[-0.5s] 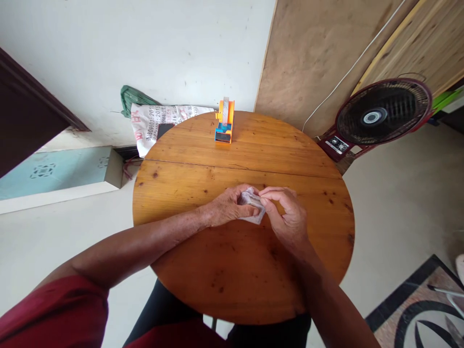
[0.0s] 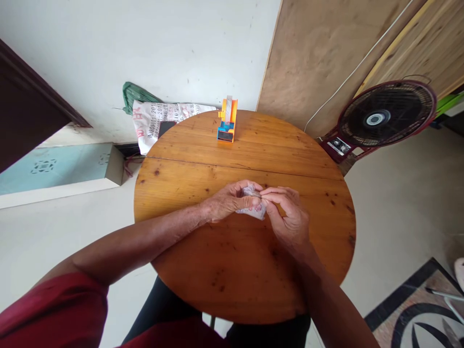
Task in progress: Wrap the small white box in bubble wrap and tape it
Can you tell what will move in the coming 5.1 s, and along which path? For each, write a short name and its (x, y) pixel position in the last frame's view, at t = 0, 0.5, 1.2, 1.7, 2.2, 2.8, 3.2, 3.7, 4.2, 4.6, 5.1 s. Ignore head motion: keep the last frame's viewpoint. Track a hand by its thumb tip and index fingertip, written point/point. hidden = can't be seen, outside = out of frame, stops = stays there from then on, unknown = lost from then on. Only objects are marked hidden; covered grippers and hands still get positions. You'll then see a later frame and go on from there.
left hand: (263, 203)/(262, 193) (258, 187)/(258, 188) (254, 179)/(256, 177) (250, 184)/(249, 180) (254, 191)/(251, 182) (244, 182)/(245, 178) (250, 189)/(248, 180) (246, 185)/(246, 178) (238, 178)/(240, 173) stops
right hand: (267, 199)/(259, 202) (256, 209)/(249, 200) (250, 207)/(258, 178) (251, 210)/(254, 181) (251, 209)/(249, 190) (250, 213)/(256, 177) (248, 209)/(253, 179) (294, 181)/(278, 173) (291, 174)/(273, 177) stops

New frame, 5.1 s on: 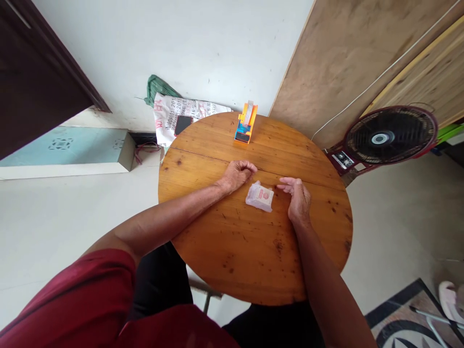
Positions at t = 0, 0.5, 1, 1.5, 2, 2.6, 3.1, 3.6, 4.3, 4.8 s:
small white box with red logo: (262, 196) (262, 196) (262, 196) (262, 196) (261, 198) (261, 198) (262, 197) (265, 201) (266, 206) (268, 196)
pinkish bubble wrap sheet: (260, 196) (260, 196) (260, 196) (260, 196) (259, 199) (259, 199) (261, 199) (265, 197) (270, 197) (267, 205)
left hand: (249, 175)/(256, 173) (255, 176)/(258, 175) (261, 182)/(260, 184) (259, 189)/(262, 190) (260, 190)/(265, 191) (261, 190)/(265, 190) (267, 197)/(262, 184) (265, 206)/(273, 177) (268, 214)/(280, 182) (270, 193)/(274, 181)
right hand: (299, 179)/(283, 180) (297, 179)/(281, 181) (286, 181)/(279, 182) (278, 185)/(276, 185) (269, 197)/(266, 193) (272, 188)/(267, 192) (276, 184)/(271, 189) (284, 179)/(277, 182) (294, 173)/(289, 178) (300, 169)/(293, 174)

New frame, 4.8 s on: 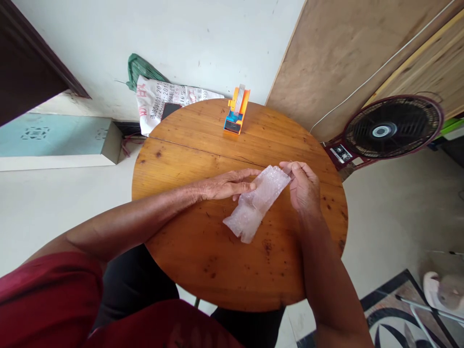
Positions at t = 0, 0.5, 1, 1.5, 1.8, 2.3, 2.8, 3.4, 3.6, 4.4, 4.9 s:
pinkish bubble wrap sheet: (256, 203) (250, 199) (248, 200) (256, 183) (256, 182) (257, 179) (258, 177) (255, 179) (253, 179) (248, 196) (247, 194)
left hand: (258, 190)/(265, 176) (254, 189)/(247, 190) (258, 185)/(252, 189) (242, 165)/(240, 163) (258, 185)/(242, 176) (238, 168)/(238, 161) (232, 158)/(237, 145) (238, 185)/(248, 175) (241, 189)/(250, 190) (241, 231)/(256, 240) (253, 234)/(256, 236)
right hand: (294, 163)/(286, 169) (298, 165)/(291, 171) (256, 184)/(259, 189) (276, 170)/(272, 175) (274, 168)/(265, 165) (280, 168)/(280, 175) (284, 174)/(281, 179) (280, 178)/(289, 160) (280, 178)/(290, 159) (282, 180)/(277, 180) (284, 180)/(278, 180)

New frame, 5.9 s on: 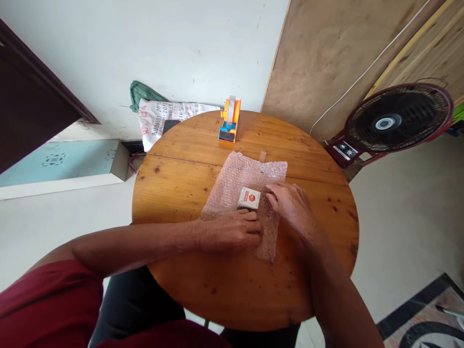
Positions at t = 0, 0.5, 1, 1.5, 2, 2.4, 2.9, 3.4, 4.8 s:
small white box with red logo: (249, 200) (249, 199) (308, 194) (313, 195) stops
pinkish bubble wrap sheet: (244, 203) (243, 204) (239, 200) (240, 200) (242, 200) (243, 196) (239, 196) (240, 194) (242, 190)
left hand: (253, 243)/(256, 244) (252, 241)/(269, 240) (250, 238)/(267, 232) (250, 238)/(269, 234) (244, 204)/(246, 180) (244, 207)/(243, 176) (243, 205)/(241, 174) (240, 206)/(240, 173) (248, 220)/(251, 191)
right hand: (270, 194)/(265, 191) (254, 206)/(247, 189) (308, 193)/(305, 180) (252, 194)/(241, 183) (254, 190)/(251, 176) (264, 189)/(264, 175) (263, 197)/(258, 184) (264, 212)/(262, 185) (278, 191)/(270, 186)

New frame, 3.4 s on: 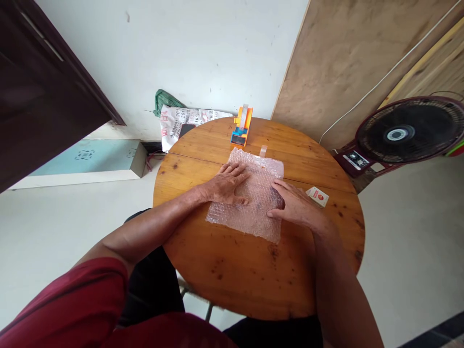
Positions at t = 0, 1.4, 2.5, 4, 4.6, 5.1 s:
small white box with red logo: (318, 197) (318, 197) (273, 226) (254, 195) (249, 195) (249, 195)
left hand: (248, 204)/(249, 174) (254, 217)/(259, 191) (253, 218)/(252, 197) (239, 188)/(243, 183) unknown
right hand: (270, 211)/(269, 186) (284, 192)/(277, 186) (277, 232)/(261, 212) (257, 203)/(253, 186) (252, 204)/(248, 186) (252, 206)/(248, 185)

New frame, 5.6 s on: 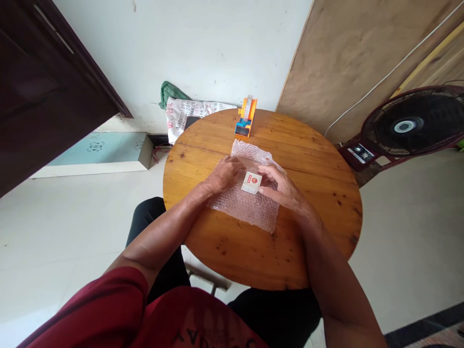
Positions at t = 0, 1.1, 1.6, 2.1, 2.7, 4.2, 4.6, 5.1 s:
pinkish bubble wrap sheet: (246, 189) (249, 185) (249, 184) (253, 183) (251, 184) (257, 171) (256, 173) (257, 177)
left hand: (240, 172)/(246, 171) (241, 171)/(245, 166) (238, 170)/(243, 164) (240, 223)/(247, 207) (243, 220)/(246, 215) (254, 176)/(254, 180) (257, 178)/(256, 182) (255, 180)/(252, 180)
right hand: (259, 189)/(256, 168) (268, 176)/(265, 165) (268, 175)/(269, 163) (268, 175)/(269, 163) (268, 176)/(269, 164) (265, 182)/(264, 175) (263, 184)/(268, 187) (263, 186)/(269, 190)

